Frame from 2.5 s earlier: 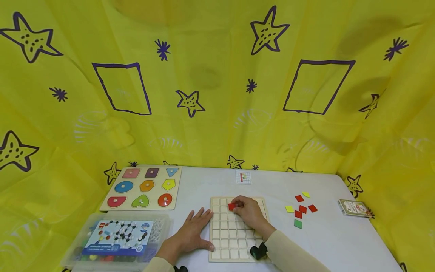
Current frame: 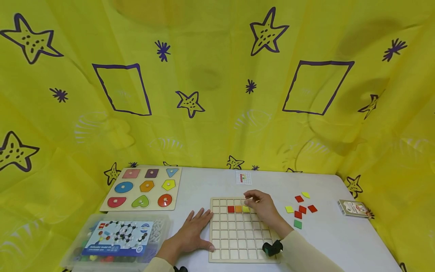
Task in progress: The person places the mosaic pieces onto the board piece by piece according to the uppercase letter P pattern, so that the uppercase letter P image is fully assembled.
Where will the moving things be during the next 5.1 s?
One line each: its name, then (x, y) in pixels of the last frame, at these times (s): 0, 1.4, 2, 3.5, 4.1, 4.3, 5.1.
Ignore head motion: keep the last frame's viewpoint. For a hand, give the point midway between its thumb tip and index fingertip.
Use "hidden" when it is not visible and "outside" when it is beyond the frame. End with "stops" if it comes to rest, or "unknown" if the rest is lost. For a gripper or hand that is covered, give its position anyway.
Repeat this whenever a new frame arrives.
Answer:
red square mosaic tile: (298, 215) (298, 215) (298, 214) (285, 204) (269, 202) (262, 202) (242, 205)
right hand: (248, 199) (305, 214) (303, 215) (289, 206) (274, 203) (268, 203) (246, 206)

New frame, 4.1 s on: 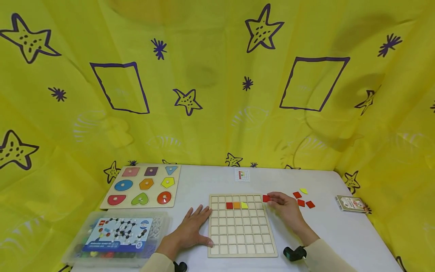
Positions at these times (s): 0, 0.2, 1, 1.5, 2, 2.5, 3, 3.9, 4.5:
red square mosaic tile: (266, 199) (260, 199) (240, 202) (234, 208) (232, 210) stops
right hand: (272, 199) (266, 199) (244, 202) (238, 209) (235, 212) (233, 214) (234, 214) (240, 206) (278, 198)

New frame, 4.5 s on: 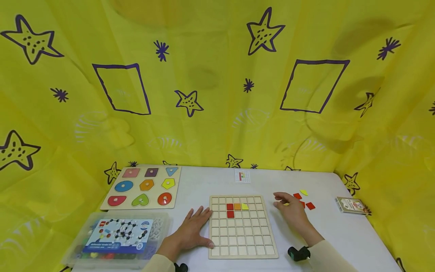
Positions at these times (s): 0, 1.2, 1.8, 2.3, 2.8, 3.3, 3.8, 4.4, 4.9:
red square mosaic tile: (311, 206) (310, 206) (306, 208) (305, 207) (305, 207) (305, 205) (293, 199) (278, 195) (267, 195)
right hand: (278, 199) (316, 206) (313, 207) (313, 207) (312, 209) (311, 205) (298, 201) (283, 195) (272, 196)

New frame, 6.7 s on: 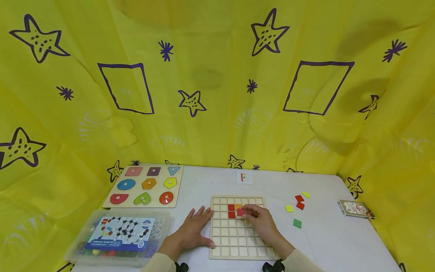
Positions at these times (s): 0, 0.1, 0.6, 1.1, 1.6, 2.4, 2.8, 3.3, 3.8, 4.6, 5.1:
red square mosaic tile: (241, 212) (239, 214) (234, 220) stops
right hand: (245, 213) (243, 215) (237, 222) (236, 223) (236, 222) (256, 202) (288, 196) (310, 201) (306, 206) stops

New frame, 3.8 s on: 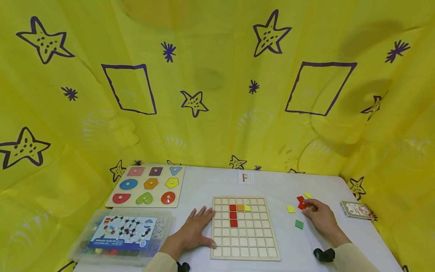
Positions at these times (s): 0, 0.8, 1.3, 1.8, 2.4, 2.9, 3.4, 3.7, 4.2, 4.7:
red square mosaic tile: (302, 206) (302, 209) (303, 205) (298, 201) (288, 197) (280, 195) (270, 197) (264, 199) (258, 203) (251, 208)
right hand: (308, 207) (308, 211) (309, 207) (304, 203) (294, 198) (285, 197) (275, 198) (270, 200) (263, 203) (256, 209)

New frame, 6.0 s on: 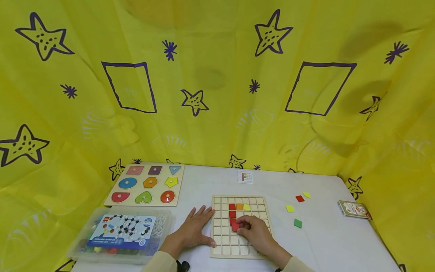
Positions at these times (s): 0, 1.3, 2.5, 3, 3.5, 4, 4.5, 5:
right hand: (239, 228) (237, 230) (273, 198) (299, 193) (306, 199) (306, 202) stops

